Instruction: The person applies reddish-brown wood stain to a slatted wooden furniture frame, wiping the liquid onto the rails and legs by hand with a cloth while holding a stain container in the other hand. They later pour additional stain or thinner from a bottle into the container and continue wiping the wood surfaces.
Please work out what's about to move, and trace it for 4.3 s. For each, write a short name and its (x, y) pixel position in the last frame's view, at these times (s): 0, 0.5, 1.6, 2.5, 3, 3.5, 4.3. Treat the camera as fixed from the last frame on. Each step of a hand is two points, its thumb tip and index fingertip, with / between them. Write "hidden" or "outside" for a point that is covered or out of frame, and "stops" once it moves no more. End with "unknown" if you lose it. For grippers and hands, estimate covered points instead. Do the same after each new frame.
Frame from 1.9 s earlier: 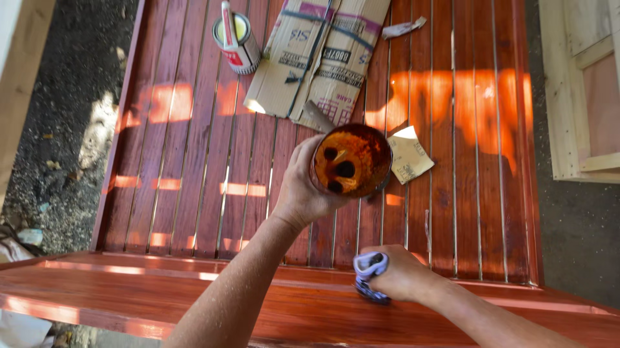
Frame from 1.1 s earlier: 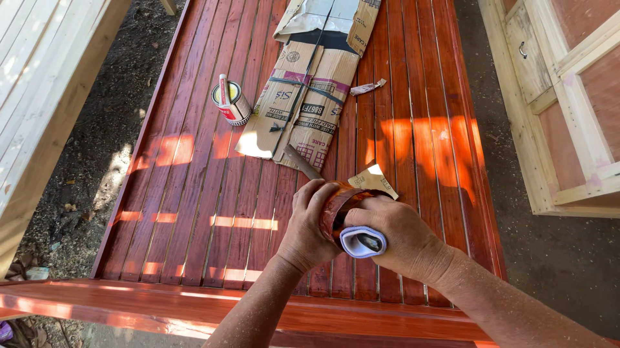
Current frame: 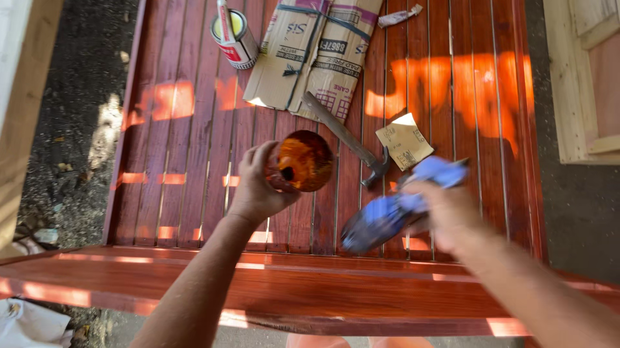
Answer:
round plastic stain container: (301, 162) (323, 167) (291, 153) (254, 152) (296, 150) (292, 147) (254, 148)
brush wrapped in blue cloth: (399, 207) (476, 262) (463, 267) (289, 258) (518, 267) (368, 270) (329, 270)
left hand: (298, 192)/(275, 142) (322, 196)/(302, 145) (296, 181)/(267, 135) (263, 183)/(229, 139) (303, 179)/(273, 132) (298, 178)/(268, 130) (259, 180)/(230, 134)
right hand: (408, 185)/(408, 178) (468, 241)/(470, 240) (452, 248)/(459, 244) (287, 238)/(290, 240) (493, 250)/(492, 240) (353, 262)/(361, 257) (323, 255)/(332, 255)

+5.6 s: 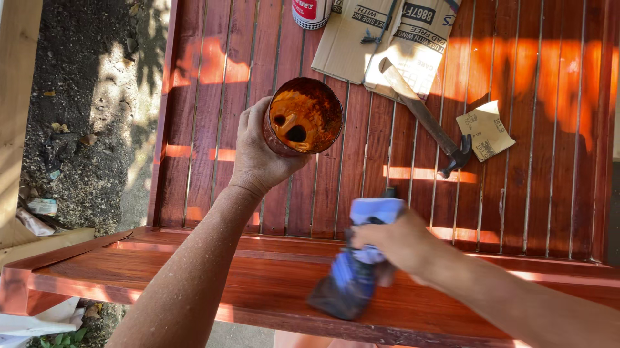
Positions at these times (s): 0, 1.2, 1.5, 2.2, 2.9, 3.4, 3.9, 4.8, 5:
round plastic stain container: (303, 117) (311, 114) (322, 118) (367, 120) (299, 119) (346, 123) (436, 127) (446, 132) (428, 124)
brush wrapped in blue cloth: (358, 258) (293, 248) (387, 260) (547, 257) (312, 225) (455, 246) outside (574, 270) (487, 259)
left hand: (311, 154)/(273, 98) (315, 153)/(281, 95) (324, 157)/(291, 101) (365, 158)/(342, 97) (302, 157)/(268, 100) (348, 158)/(320, 103) (431, 163)/(419, 104) (440, 168)/(428, 106) (422, 157)/(407, 100)
right hand: (356, 238)/(355, 239) (287, 233)/(288, 235) (382, 240)/(382, 236) (529, 247)/(541, 247) (306, 214)/(307, 210) (452, 226)/(451, 230) outside (567, 261)/(568, 254) (476, 252)/(478, 251)

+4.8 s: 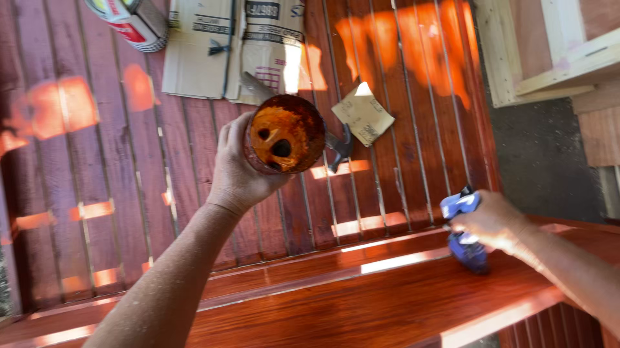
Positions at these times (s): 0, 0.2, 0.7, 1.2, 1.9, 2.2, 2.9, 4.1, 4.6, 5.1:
round plastic stain container: (285, 134) (256, 132) (91, 158) (33, 173) (118, 149) (73, 153) outside (118, 178) (160, 196) (158, 198)
brush wrapped in blue cloth: (464, 230) (377, 245) (191, 275) (135, 281) (389, 221) (272, 256) (35, 301) (258, 246) (145, 292) (153, 245)
left hand: (293, 172)/(255, 113) (265, 167)/(222, 113) (124, 192)/(35, 148) (78, 205)/outside (150, 186)/(62, 141) (109, 191)/(14, 141) outside (144, 214)/(53, 149) (185, 220)/(86, 152) (178, 238)/(107, 164)
right hand: (456, 224)/(458, 216) (365, 242)/(370, 238) (179, 268)/(183, 263) (128, 263)/(134, 266) (370, 209)/(373, 197) (256, 246)/(264, 240) (17, 291)/(27, 287) (241, 249)/(254, 234) (151, 306)/(104, 291) (145, 248)/(128, 235)

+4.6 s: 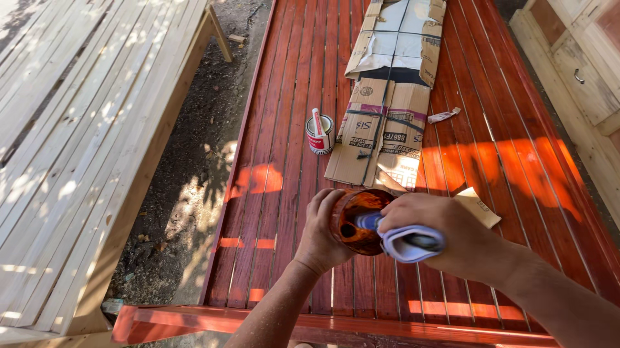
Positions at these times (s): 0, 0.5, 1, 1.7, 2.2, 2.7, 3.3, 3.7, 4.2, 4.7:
round plastic stain container: (363, 221) (362, 222) (359, 219) (466, 217) (444, 220) (437, 209) (470, 202) (492, 202) (454, 203) (441, 204)
brush wrapped in blue cloth: (399, 237) (364, 242) (362, 240) (524, 233) (539, 215) (556, 304) outside outside outside outside
left hand: (369, 241)/(340, 191) (364, 250)/(344, 199) (362, 244)/(341, 196) (477, 251)/(439, 195) (454, 244)/(420, 200) (448, 235)/(416, 191) (484, 229)/(452, 188) (500, 230)/(471, 186) (469, 233)/(437, 191) (455, 234)/(423, 194)
right hand: (395, 248)/(387, 229) (357, 245)/(355, 232) (357, 244)/(351, 228) (510, 241)/(503, 220) (567, 193)/(567, 195) (555, 274)/(555, 278) outside outside outside outside

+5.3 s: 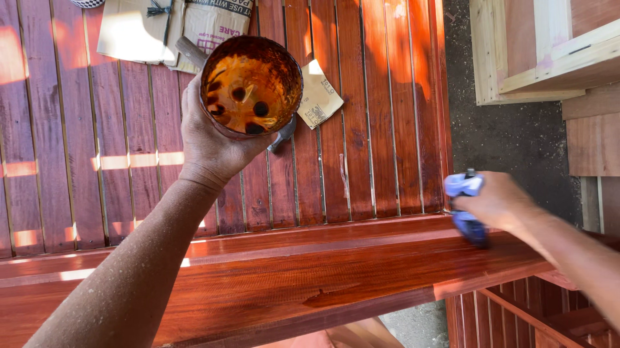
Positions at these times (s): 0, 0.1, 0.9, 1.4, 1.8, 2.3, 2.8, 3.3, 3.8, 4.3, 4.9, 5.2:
round plastic stain container: (251, 87) (246, 89) (242, 87) (258, 86) (260, 88) (265, 89) (281, 89) (279, 86) (245, 88) (176, 85) (193, 79) (179, 80)
brush wrapped in blue cloth: (466, 208) (430, 209) (520, 204) (464, 217) (529, 201) (472, 203) (510, 206) (546, 205) (417, 212) (246, 229) (406, 208) (383, 222)
left hand: (272, 132)/(217, 68) (272, 133)/(213, 71) (268, 133)/(210, 71) (278, 131)/(223, 67) (280, 133)/(227, 68) (283, 135)/(228, 71) (298, 137)/(250, 71) (297, 136)/(245, 68) (270, 133)/(206, 68) (208, 127)/(132, 70) (222, 126)/(143, 62) (208, 126)/(129, 62)
right hand: (457, 204)/(461, 193) (417, 206)/(424, 194) (510, 202)/(516, 190) (465, 201)/(466, 209) (522, 201)/(529, 189) (467, 194)/(465, 190) (504, 211)/(493, 197) (541, 207)/(522, 185) (408, 214)/(405, 202) (237, 231)/(239, 225) (401, 196)/(403, 188) (377, 223)/(372, 205)

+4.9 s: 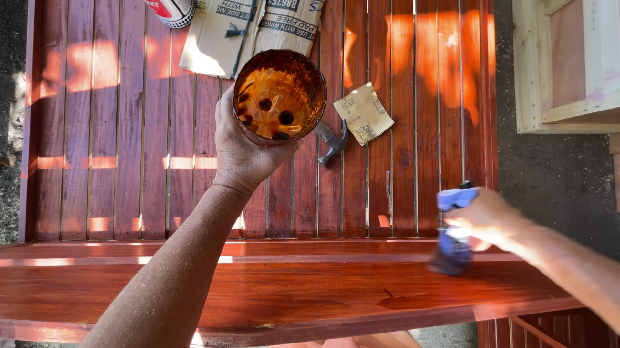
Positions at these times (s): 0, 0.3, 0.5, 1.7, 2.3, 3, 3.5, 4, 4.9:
round plastic stain container: (280, 98) (269, 98) (256, 99) (258, 91) (253, 92) (316, 87) (290, 81) (203, 79) (201, 91)
brush wrapped in blue cloth: (453, 230) (432, 241) (348, 241) (402, 250) (321, 257) (602, 235) (445, 233) (270, 239) (401, 247)
left hand: (298, 140)/(243, 82) (285, 139)/(232, 81) (275, 139)/(220, 82) (278, 134)/(222, 75) (274, 134)/(217, 79) (332, 130)/(283, 66) (305, 124)/(255, 65) (223, 121)/(163, 63) (222, 132)/(169, 75)
right hand: (450, 218)/(450, 210) (426, 242)/(420, 224) (339, 243)/(338, 232) (390, 251)/(396, 247) (319, 240)/(320, 241) (583, 213)/(591, 211) (433, 229)/(430, 222) (259, 231)/(262, 226) (392, 240)/(398, 238)

